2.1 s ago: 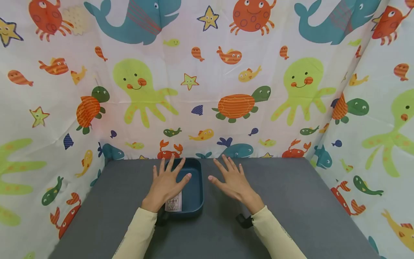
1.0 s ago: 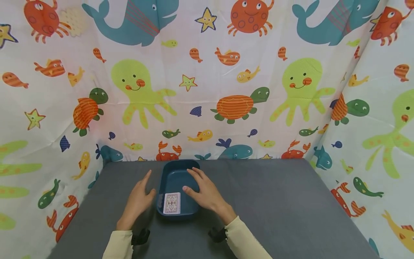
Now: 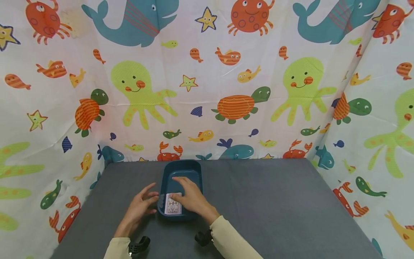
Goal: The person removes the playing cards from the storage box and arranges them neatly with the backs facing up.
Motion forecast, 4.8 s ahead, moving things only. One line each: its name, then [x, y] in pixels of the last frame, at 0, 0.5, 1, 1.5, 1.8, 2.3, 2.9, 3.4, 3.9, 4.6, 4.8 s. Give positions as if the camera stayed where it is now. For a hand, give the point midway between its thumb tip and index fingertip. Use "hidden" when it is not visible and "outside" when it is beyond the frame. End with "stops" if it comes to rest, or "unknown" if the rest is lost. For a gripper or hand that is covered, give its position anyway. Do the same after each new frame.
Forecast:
playing card with patterned back: [173, 204] [173, 204] [174, 204] [174, 204] [174, 204] [174, 202] [172, 200] [172, 195] [175, 189] [188, 184] [195, 182]
right hand: [174, 185] [173, 191] [174, 196] [177, 197] [178, 198] [177, 196] [177, 192] [176, 185] [180, 179] [194, 173] [200, 172]

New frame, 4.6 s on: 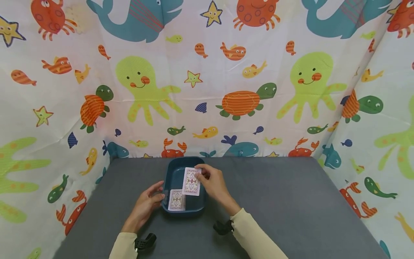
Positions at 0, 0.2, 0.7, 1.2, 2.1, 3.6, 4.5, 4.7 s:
playing card with patterned back: [191, 181] [198, 180] [207, 177] [218, 170] [219, 167] [215, 171] stops
right hand: [197, 170] [204, 169] [215, 167] [224, 161] [224, 159] [220, 162] stops

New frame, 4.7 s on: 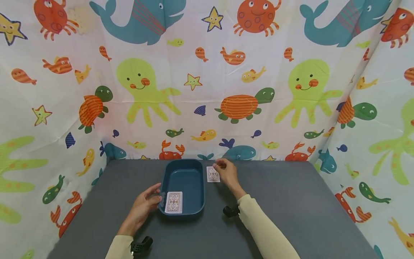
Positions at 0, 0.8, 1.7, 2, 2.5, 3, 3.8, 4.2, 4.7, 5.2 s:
playing card with patterned back: [174, 202] [174, 202] [174, 202] [174, 202] [174, 202] [174, 202] [174, 202] [174, 200] [174, 192] [174, 183]
right hand: [216, 163] [207, 168] [184, 178] [178, 180] [176, 182] [177, 185] [178, 195] [179, 194] [179, 182] [181, 173]

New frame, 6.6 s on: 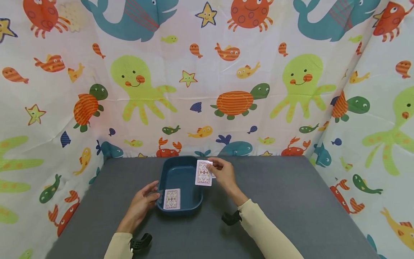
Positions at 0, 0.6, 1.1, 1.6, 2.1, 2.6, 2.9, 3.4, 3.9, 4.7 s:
playing card with patterned back: [204, 173] [217, 170] [226, 167] stops
right hand: [209, 162] [222, 160] [230, 157] [232, 157] [233, 158] [232, 159] [231, 160] [231, 161] [232, 160] [229, 162]

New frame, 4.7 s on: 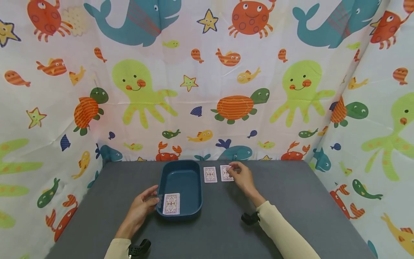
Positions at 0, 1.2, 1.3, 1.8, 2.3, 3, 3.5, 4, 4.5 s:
right hand: [230, 166] [210, 174] [208, 174] [195, 174] [182, 178] [172, 186] [175, 193] stops

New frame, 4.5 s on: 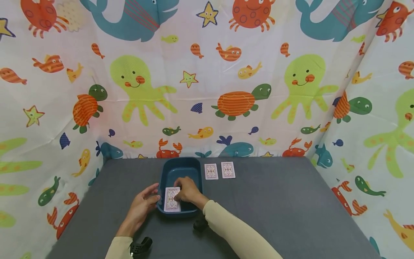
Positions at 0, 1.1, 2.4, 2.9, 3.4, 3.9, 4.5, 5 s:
playing card with patterned back: [172, 199] [172, 185] [199, 185] [216, 183] [231, 180] [242, 175] [245, 170] [246, 170]
right hand: [177, 192] [179, 174] [203, 173] [220, 171] [235, 169] [245, 163] [248, 161] [249, 161]

